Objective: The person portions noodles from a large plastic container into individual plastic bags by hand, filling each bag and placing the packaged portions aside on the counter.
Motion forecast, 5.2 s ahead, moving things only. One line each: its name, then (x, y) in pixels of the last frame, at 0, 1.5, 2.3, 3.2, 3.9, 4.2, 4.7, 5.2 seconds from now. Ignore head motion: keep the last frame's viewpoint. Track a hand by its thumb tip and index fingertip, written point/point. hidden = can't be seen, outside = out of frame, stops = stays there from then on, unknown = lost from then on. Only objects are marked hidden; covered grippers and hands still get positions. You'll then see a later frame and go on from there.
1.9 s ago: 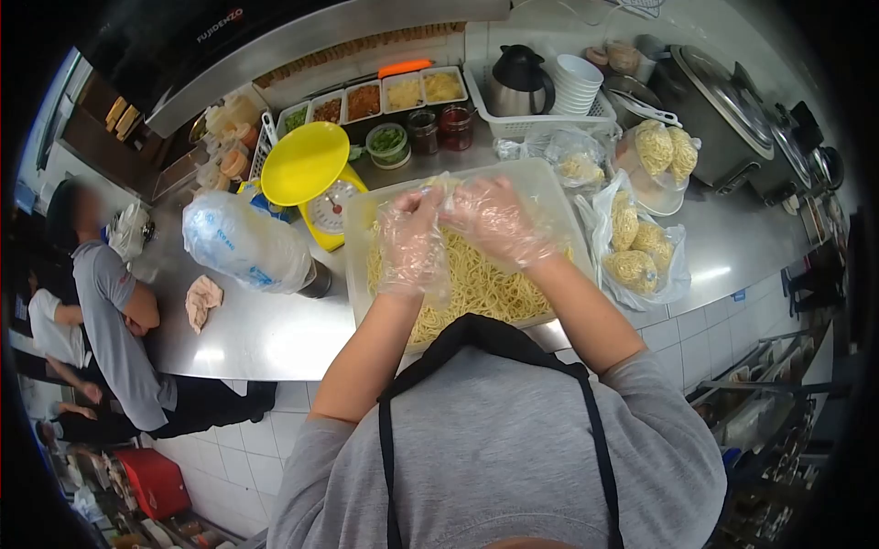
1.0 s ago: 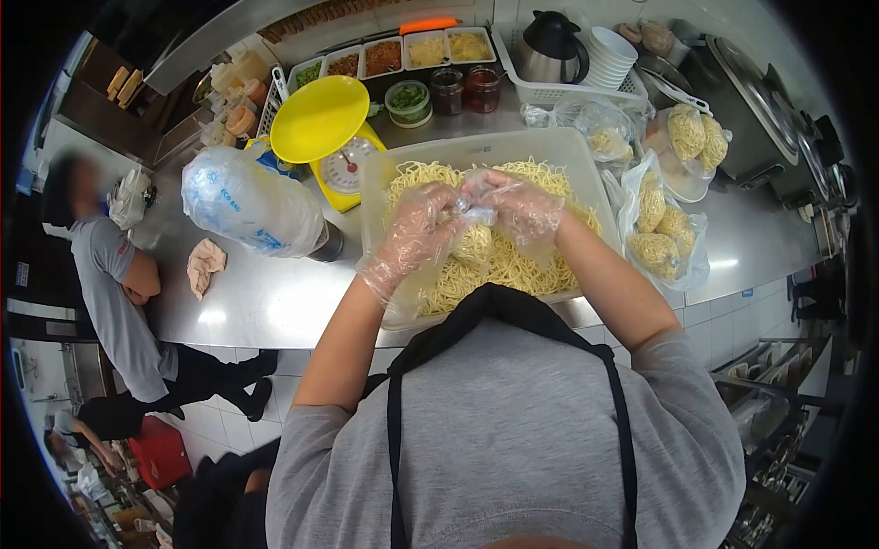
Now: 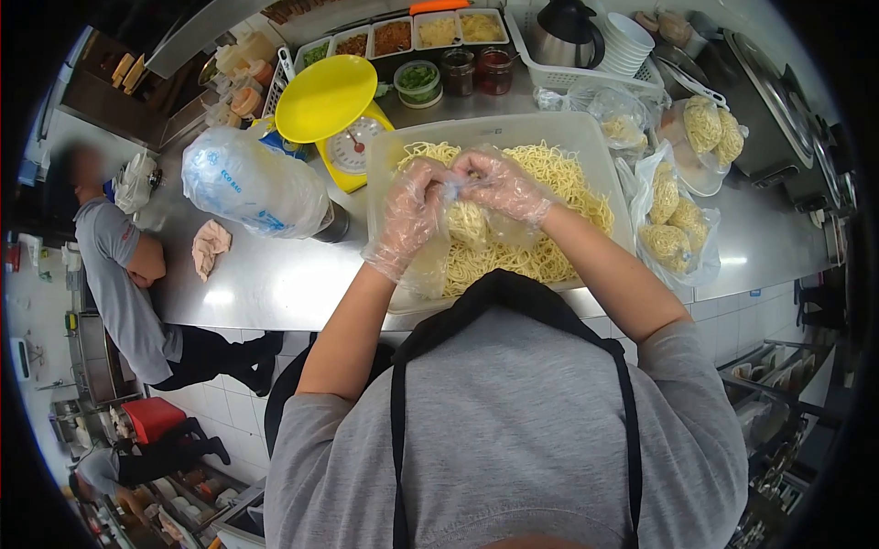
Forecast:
knotted plastic bag of noodles: (466, 220) (446, 193) (443, 204) (622, 125) (692, 199) stops
clear plastic bag with blue print: hidden hidden hidden hidden hidden (240, 176) (234, 178) (419, 38)
left hand: (442, 195)/(451, 183) (437, 161)/(429, 153) (433, 184)/(424, 179) (397, 168)/(394, 161) (396, 175)/(382, 164) (247, 188)/(187, 189) (173, 178)/(172, 172) (369, 214)/(375, 137)
right hand: (458, 198)/(455, 181) (439, 163)/(436, 153) (439, 183)/(439, 172) (619, 156)/(649, 124) (585, 172)/(595, 138) (523, 237)/(511, 195) (519, 216)/(520, 198) (551, 156)/(520, 138)

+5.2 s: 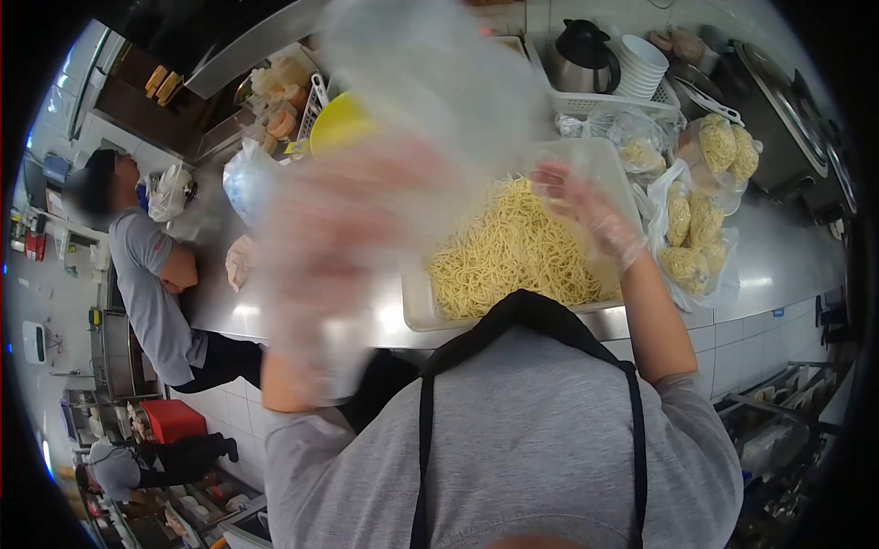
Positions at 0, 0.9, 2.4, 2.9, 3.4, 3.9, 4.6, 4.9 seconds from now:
clear plastic bag with blue print: (433, 89) (525, 164) (496, 142) (498, 136) (495, 142) (482, 174) (519, 198) (519, 174)
large handful of yellow noodles: hidden hidden (567, 237) (562, 204) (561, 204) (516, 241) (514, 200) (516, 182)
left hand: (394, 235)/(398, 174) (475, 215)/(487, 196) (456, 172)/(477, 142) (466, 170)/(489, 141) (457, 169)/(476, 138) (512, 238)/(510, 192) (535, 254)/(575, 209) (512, 217)/(497, 151)
right hand: (565, 183)/(539, 166) (594, 174)/(575, 133) (585, 253)/(562, 213) (572, 214)/(553, 175) (568, 242)/(543, 193) (518, 260)/(496, 223) (506, 222)/(506, 207) (536, 230)/(530, 206)

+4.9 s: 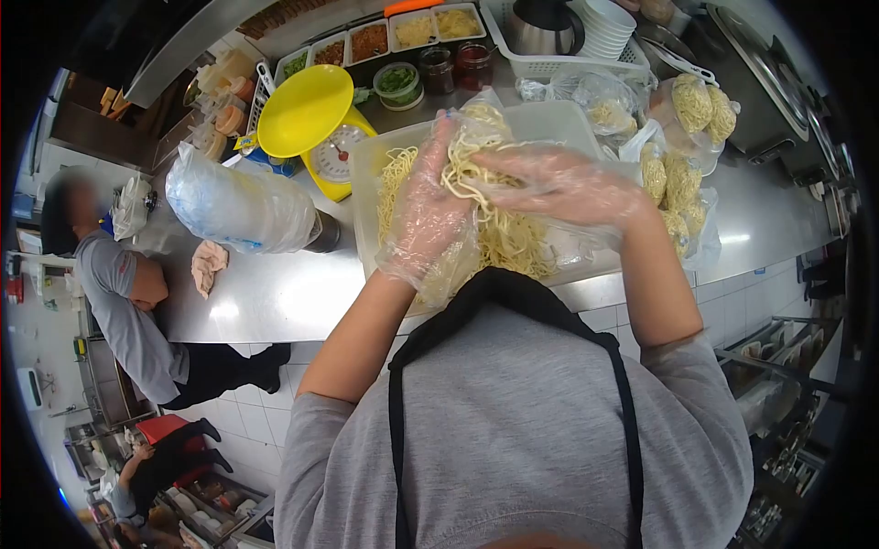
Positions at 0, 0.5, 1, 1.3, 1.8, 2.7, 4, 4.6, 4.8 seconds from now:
clear plastic bag with blue print: (478, 144) (446, 174) (442, 187) (477, 185) (504, 174) (485, 169) (414, 190) (400, 187) (395, 169)
large handful of yellow noodles: (474, 154) (442, 160) (435, 174) (435, 122) (475, 62) (437, 86) (418, 182) (404, 183) (397, 164)
left hand: (473, 192)/(451, 121) (427, 185)/(379, 108) (431, 183)/(418, 152) (405, 114)/(393, 82) (401, 21)/outside (406, 65)/(396, 26) (374, 158)/(370, 142) (373, 165)/(364, 126) (378, 159)/(357, 111)
right hand: (500, 205)/(492, 178) (476, 212)/(475, 162) (454, 197)/(432, 152) (489, 209)/(471, 171) (509, 182)/(493, 141) (468, 166)/(460, 141) (500, 104)/(506, 85) (488, 209)/(469, 169) (419, 203)/(410, 147)

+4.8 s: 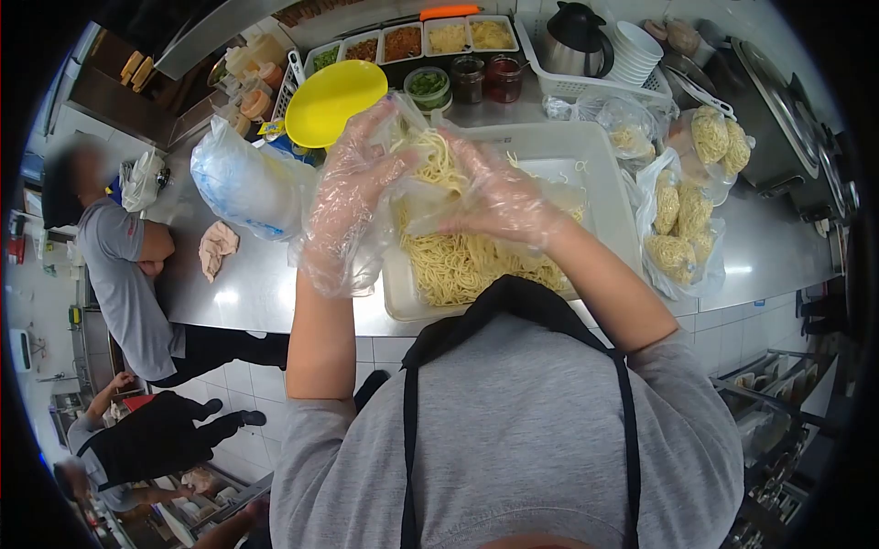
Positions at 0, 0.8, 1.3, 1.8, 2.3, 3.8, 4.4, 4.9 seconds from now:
clear plastic bag with blue print: (430, 172) (434, 176) (425, 188) (440, 168) (442, 185) (314, 79) (317, 76) (322, 72)
large handful of yellow noodles: (433, 167) (442, 187) (442, 187) (442, 186) (441, 199) (324, 92) stops
left hand: (418, 159)/(399, 110) (417, 162)/(385, 97) (436, 201)/(447, 166) (406, 139)/(402, 85) (424, 151)/(426, 124) (289, 56)/(265, 45) (305, 40)/(272, 38) (318, 42)/(282, 29)
right hand: (448, 207)/(445, 152) (467, 196)/(463, 139) (552, 97)/(541, 92) (528, 225)/(517, 175) (477, 182)/(474, 157) (526, 214)/(518, 189) (499, 165)/(506, 160) (502, 166)/(504, 145)

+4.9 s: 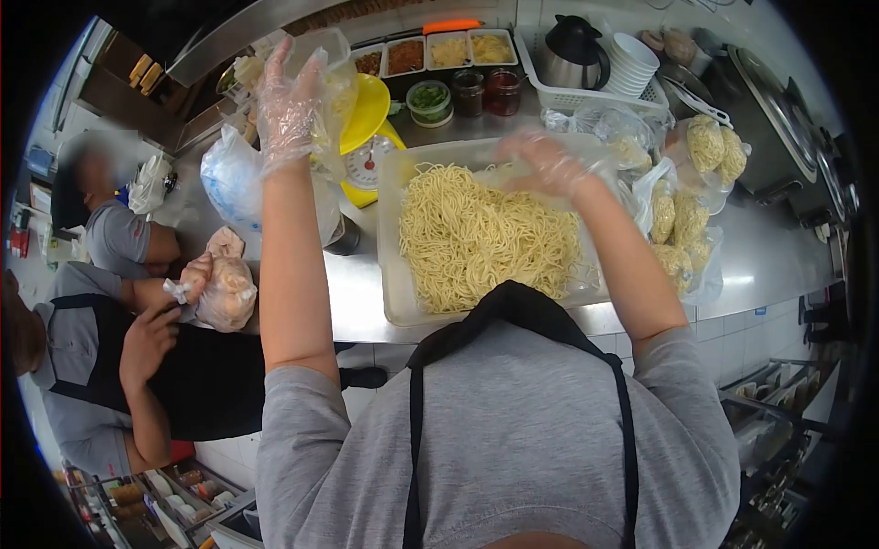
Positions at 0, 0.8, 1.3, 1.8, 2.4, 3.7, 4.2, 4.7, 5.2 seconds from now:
clear plastic bag with blue print: (327, 85) (320, 90) (320, 90) (320, 90) (338, 90) (500, 195) (498, 193) (392, 118) (311, 97)
large handful of yellow noodles: (334, 102) (325, 105) (325, 105) (325, 105) hidden (507, 208) (501, 203) (397, 133) (321, 110)
small clump of noodle strands: hidden hidden hidden (558, 143) (656, 80) (601, 96) (508, 174) hidden hidden
left hand: (324, 57)/(290, 43) (504, 177)/(469, 107) (454, 182)/(434, 129) (547, 197)/(532, 124) (371, 52)/(346, 33) (481, 177)/(485, 149) (482, 201)/(479, 139) (322, 58)/(340, 27) (271, 65)/(248, 59)
right hand: (498, 177)/(500, 156) (509, 148)/(495, 138) (538, 200)/(543, 193) (577, 157)/(567, 139) (681, 67)/(700, 48) (619, 108)/(617, 79) (508, 157)/(503, 146) (668, 82)/(668, 64) (553, 212)/(550, 205)

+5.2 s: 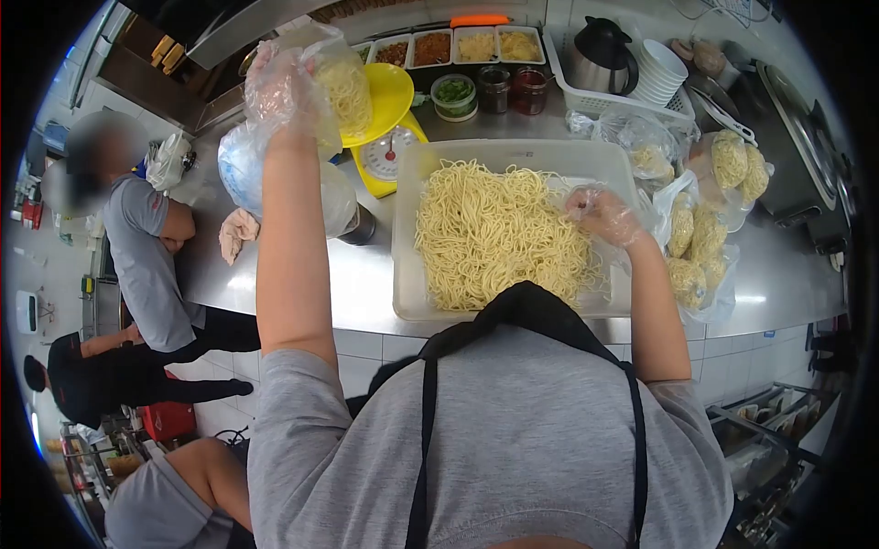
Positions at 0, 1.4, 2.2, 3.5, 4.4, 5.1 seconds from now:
clear plastic bag with blue print: (334, 85) (524, 214) (555, 205) (532, 223) (538, 224) (533, 237)
large handful of yellow noodles: (343, 99) (528, 242) (554, 226) (526, 245) (529, 232) (528, 243)
left hand: (293, 51)/(271, 44) (515, 174)/(529, 137) unknown
right hand: (572, 217)/(570, 210) (548, 219)/(526, 158) (611, 235)/(610, 217) (569, 215)/(580, 173) (562, 200)/(557, 174) (573, 175)/(579, 164)

